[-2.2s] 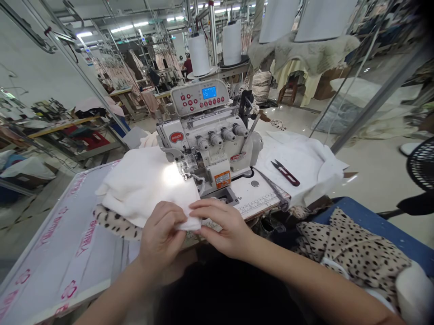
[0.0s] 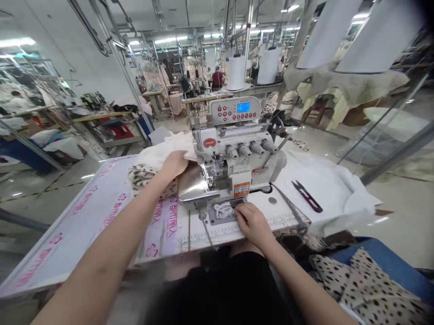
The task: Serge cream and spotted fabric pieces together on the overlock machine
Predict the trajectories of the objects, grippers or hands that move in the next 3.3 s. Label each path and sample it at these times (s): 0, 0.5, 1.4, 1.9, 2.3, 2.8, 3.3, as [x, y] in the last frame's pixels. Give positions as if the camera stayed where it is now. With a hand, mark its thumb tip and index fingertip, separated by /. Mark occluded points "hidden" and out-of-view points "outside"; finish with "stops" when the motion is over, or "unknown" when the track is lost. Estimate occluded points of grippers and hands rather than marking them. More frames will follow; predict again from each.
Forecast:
cream and spotted garment: [156, 162] [127, 228] [109, 247] [77, 252] outside outside outside
left hand: [186, 158]/[188, 157] outside/[7, 303] outside/[3, 270] unknown
right hand: [238, 212]/[233, 214] [231, 218]/[229, 219] [93, 200]/[105, 206] outside outside outside outside

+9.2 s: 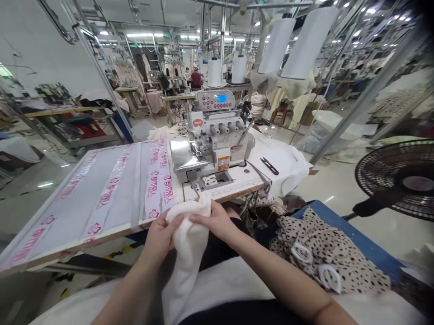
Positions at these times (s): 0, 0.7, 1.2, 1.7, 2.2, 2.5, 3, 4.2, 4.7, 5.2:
long cream fabric piece: [187, 253] [185, 211] [185, 216] [190, 228] [184, 246] [184, 245] [188, 245] hidden [224, 260] [236, 238]
left hand: [182, 216]/[184, 208] [179, 171]/[175, 156] [178, 169]/[173, 158] [181, 194]/[175, 185] [158, 213]/[165, 204] stops
right hand: [193, 218]/[194, 206] [199, 163]/[199, 158] [202, 165]/[203, 162] [191, 184]/[187, 188] [190, 212]/[190, 193] [190, 210]/[188, 204] [195, 203]/[198, 211] [238, 220]/[234, 219] [279, 272]/[282, 273] [268, 233]/[264, 225]

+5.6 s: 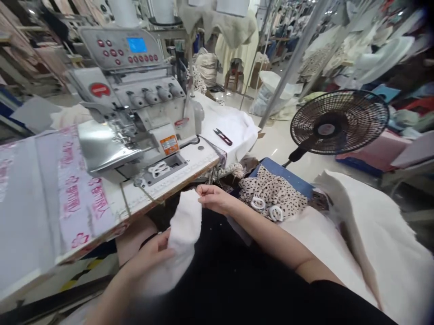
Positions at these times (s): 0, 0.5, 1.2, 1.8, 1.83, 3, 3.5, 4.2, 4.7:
long cream fabric piece: [178, 244] [192, 239] [160, 256] [160, 250] [160, 250] [204, 244] [193, 250] [164, 260] [165, 260]
left hand: [176, 249]/[185, 235] [175, 255]/[185, 234] [145, 224]/[148, 222] [139, 236]/[141, 226] [139, 237]/[141, 227] [185, 238]/[179, 222] [175, 223]/[176, 228] [129, 228]/[136, 222] [137, 221]/[146, 216]
right hand: [200, 201]/[201, 199] [187, 197]/[188, 195] [180, 244]/[169, 221] [179, 222]/[177, 226] [179, 222]/[176, 225] [239, 205]/[240, 207] [220, 231]/[217, 222] [180, 216]/[179, 195] [173, 205]/[175, 201]

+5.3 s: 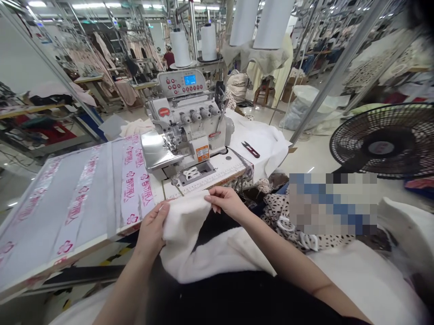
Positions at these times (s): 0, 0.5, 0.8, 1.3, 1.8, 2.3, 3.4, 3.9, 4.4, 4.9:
long cream fabric piece: [190, 251] [192, 251] [189, 251] [186, 245] [185, 240] [170, 221] [172, 202] [172, 197] stops
left hand: [170, 203]/[173, 202] [170, 206]/[168, 205] [177, 214]/[179, 206] [176, 206]/[174, 212] [164, 209]/[168, 206] [144, 174]/[130, 161] [150, 156]/[149, 151] [146, 158]/[145, 158] [162, 178]/[165, 168] [151, 173]/[152, 167]
right hand: [205, 198]/[208, 199] [210, 193]/[211, 196] [210, 191]/[209, 194] [190, 204]/[184, 192] [194, 200]/[194, 201] [173, 160]/[175, 163] [188, 160]/[180, 155] [181, 186]/[183, 189] stops

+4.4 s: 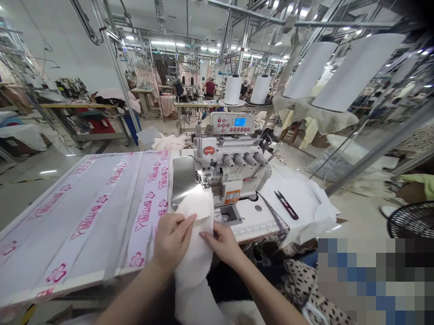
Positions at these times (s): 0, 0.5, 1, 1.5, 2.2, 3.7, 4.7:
long cream fabric piece: [194, 255] [194, 252] [191, 249] [186, 254] outside [164, 220] [189, 226]
left hand: [188, 223]/[196, 214] [178, 214]/[180, 207] [176, 223]/[178, 215] [158, 262]/[167, 250] outside [104, 156]/[124, 143] [202, 265]/[210, 224]
right hand: [202, 233]/[202, 234] [203, 233]/[205, 236] [203, 233]/[203, 234] [196, 278]/[191, 267] [203, 310]/[196, 279] [200, 276]/[195, 258] [201, 250]/[202, 253]

